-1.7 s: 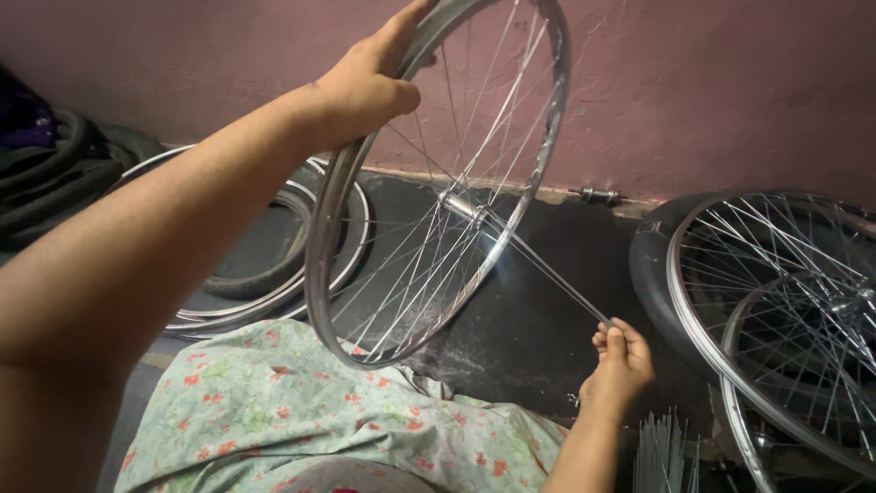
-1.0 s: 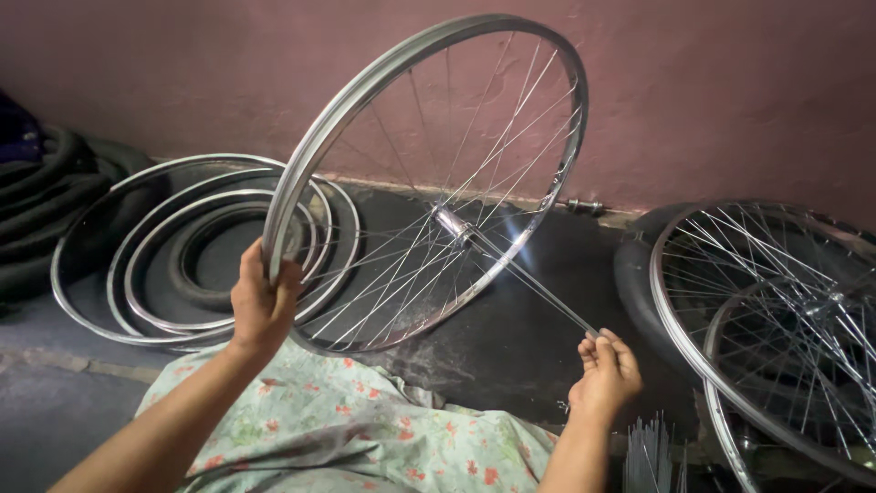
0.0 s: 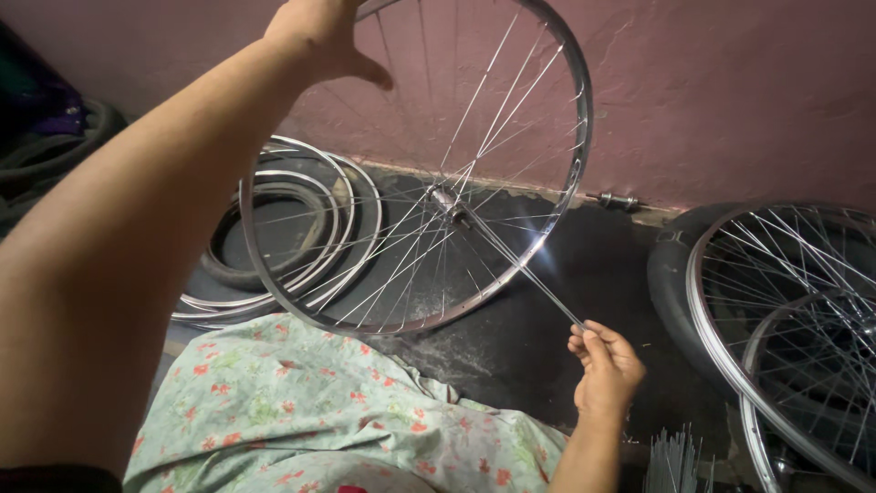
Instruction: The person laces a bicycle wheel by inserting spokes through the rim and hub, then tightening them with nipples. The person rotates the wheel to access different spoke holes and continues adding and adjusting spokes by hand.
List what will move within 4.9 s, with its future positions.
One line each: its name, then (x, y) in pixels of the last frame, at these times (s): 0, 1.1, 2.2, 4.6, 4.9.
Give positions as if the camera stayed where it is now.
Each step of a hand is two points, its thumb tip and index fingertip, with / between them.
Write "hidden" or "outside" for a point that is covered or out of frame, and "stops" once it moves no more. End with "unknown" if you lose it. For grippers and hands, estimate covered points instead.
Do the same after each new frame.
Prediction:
silver spoked bicycle wheel: hidden (412, 173) (434, 169) (538, 182) (525, 171)
thin metal spoke: (527, 271) (517, 273) (523, 298) hidden (608, 328)
right hand: (589, 332)/(590, 324) (581, 344)/(588, 334) (575, 380)/(582, 364) outside (628, 469)/(627, 440)

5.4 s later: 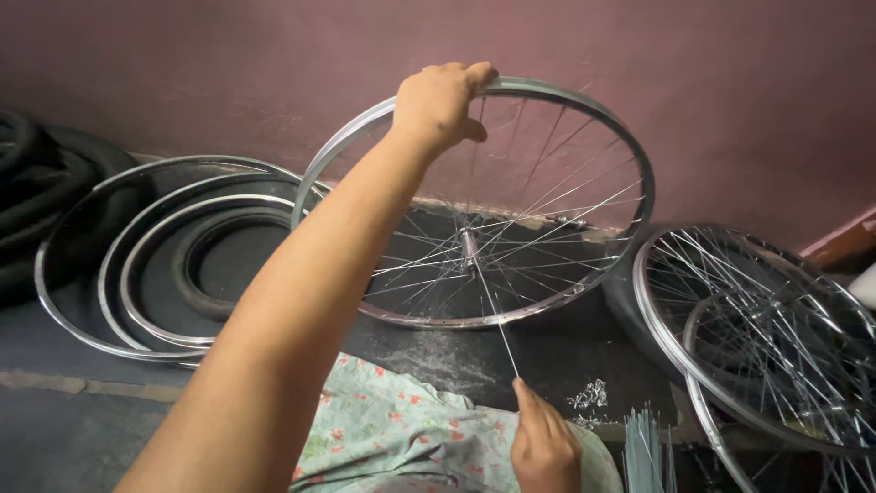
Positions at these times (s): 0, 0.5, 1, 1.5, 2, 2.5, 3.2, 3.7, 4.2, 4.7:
silver spoked bicycle wheel: (474, 211) (467, 215) (468, 216) (465, 215) (464, 213) (454, 211) (458, 211) (456, 209) (459, 209) (463, 209)
thin metal spoke: (497, 318) (486, 302) (486, 303) (495, 299) (493, 295) (497, 288) (495, 286) (493, 287) (485, 296) (484, 291)
right hand: (528, 408)/(523, 381) (501, 378)/(501, 347) (502, 381)/(500, 350) (528, 370)/(522, 342) (521, 359)/(516, 336) (534, 343)/(528, 324) (532, 347)/(522, 324) (528, 348)/(522, 326) (505, 368)/(504, 340) (499, 369)/(498, 336)

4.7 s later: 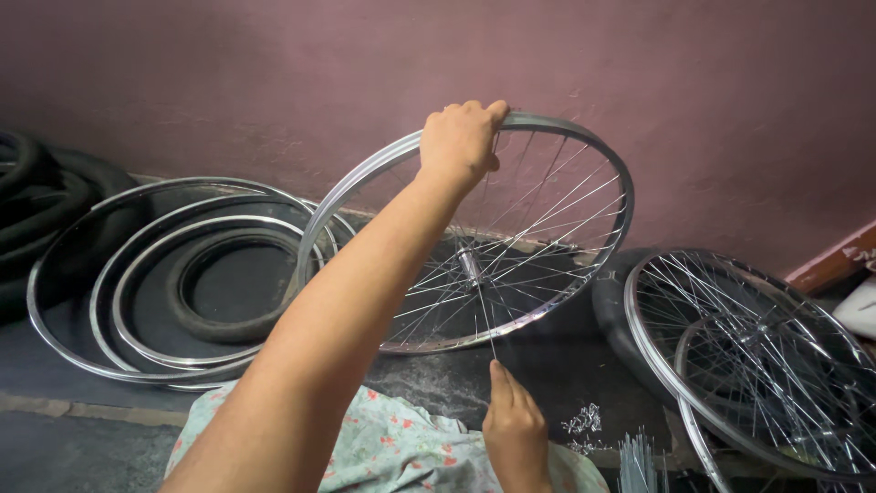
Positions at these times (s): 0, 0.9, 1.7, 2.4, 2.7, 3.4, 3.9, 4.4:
thin metal spoke: (486, 319) (501, 316) (506, 314) (495, 312) (486, 329) (490, 310) (512, 327) (544, 378)
left hand: (495, 163)/(498, 117) (490, 165)/(495, 118) (489, 163)/(494, 118) (491, 161)/(492, 117) (477, 156)/(483, 106) (492, 148)/(503, 100) (511, 146)/(529, 104) (537, 126)/(558, 111)
right hand: (501, 396)/(500, 363) (539, 376)/(533, 352) (543, 382)/(538, 355) (521, 382)/(516, 354) (510, 394)/(509, 378) (504, 352)/(510, 346) (556, 374)/(552, 362) (614, 452)/(617, 433)

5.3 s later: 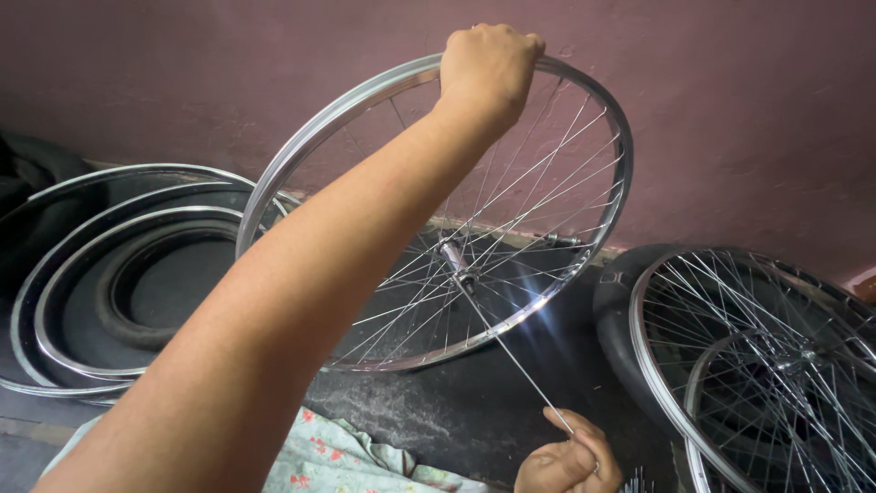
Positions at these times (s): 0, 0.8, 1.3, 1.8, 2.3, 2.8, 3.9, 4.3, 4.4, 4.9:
silver spoked bicycle wheel: (441, 223) (479, 244) (467, 265) (423, 245) (418, 253) (403, 256) (405, 253) (409, 257) (407, 259) (392, 262)
left hand: (504, 73)/(526, 57) (554, 135)/(538, 97) (509, 121)/(506, 69) (425, 125)/(447, 85) (384, 154)/(422, 104) (338, 161)/(376, 107) (237, 278)/(241, 219) (248, 286)/(248, 226) (247, 290)/(247, 230) (238, 304)/(236, 249)
right hand: (593, 448)/(587, 426) outside outside outside/(610, 490) (501, 298)/(511, 277) (477, 281)/(491, 252) (470, 292)/(472, 285) (465, 270)/(469, 263) (461, 263)/(473, 244) (439, 249)/(449, 201)

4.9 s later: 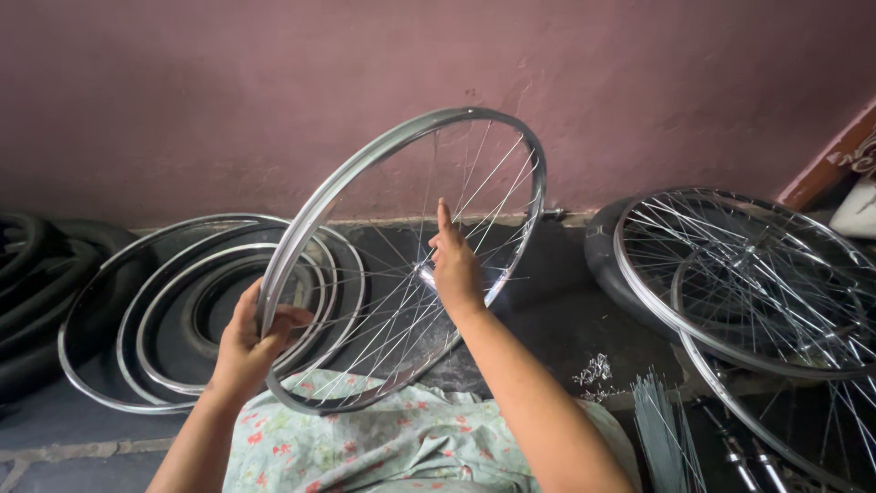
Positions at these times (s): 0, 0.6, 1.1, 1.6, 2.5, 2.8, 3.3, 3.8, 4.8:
silver spoked bicycle wheel: (407, 263) (406, 260) (419, 255) (409, 255) (410, 254) (408, 252) (393, 251) stops
left hand: (285, 324)/(274, 278) (315, 230)/(295, 177) (434, 159)/(433, 113) (396, 171)/(405, 116) (391, 175)/(402, 118) (388, 172)/(395, 115) (372, 161)/(365, 109) (375, 168)/(368, 117) (357, 175)/(373, 117)
right hand: (443, 244)/(444, 201) (435, 257)/(430, 209) (437, 252)/(434, 207) (472, 273)/(469, 264) (440, 238)/(441, 227) (438, 238)/(438, 232) (492, 285)/(491, 282) (498, 318)/(495, 315) (525, 337)/(523, 336)

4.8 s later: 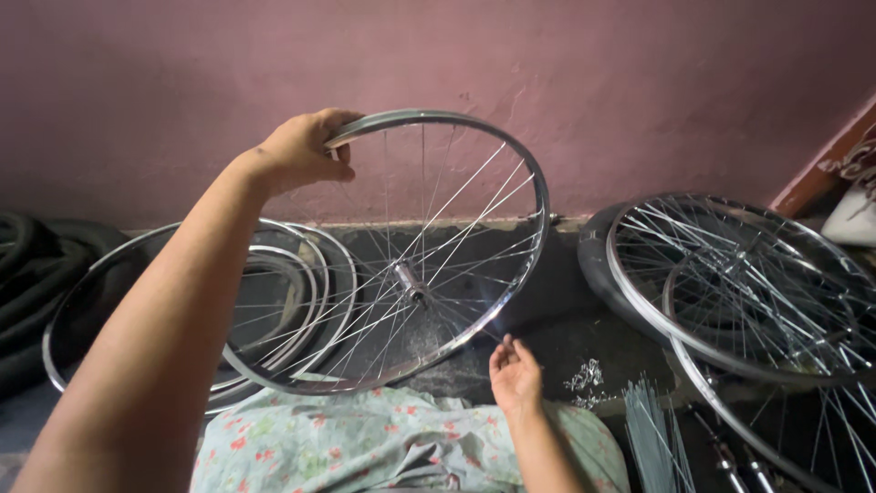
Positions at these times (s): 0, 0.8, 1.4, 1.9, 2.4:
silver spoked bicycle wheel: (390, 257) (393, 258) (391, 250) (370, 274) (346, 265)
left hand: (349, 179)/(365, 121) (398, 124)/(384, 108) (404, 113)/(384, 114) (375, 114)/(364, 94) (305, 130)/(302, 134)
right hand: (519, 342)/(518, 341) (431, 428)/(427, 413) (415, 442)/(413, 429) (406, 467)/(404, 463) (402, 444)/(409, 420)

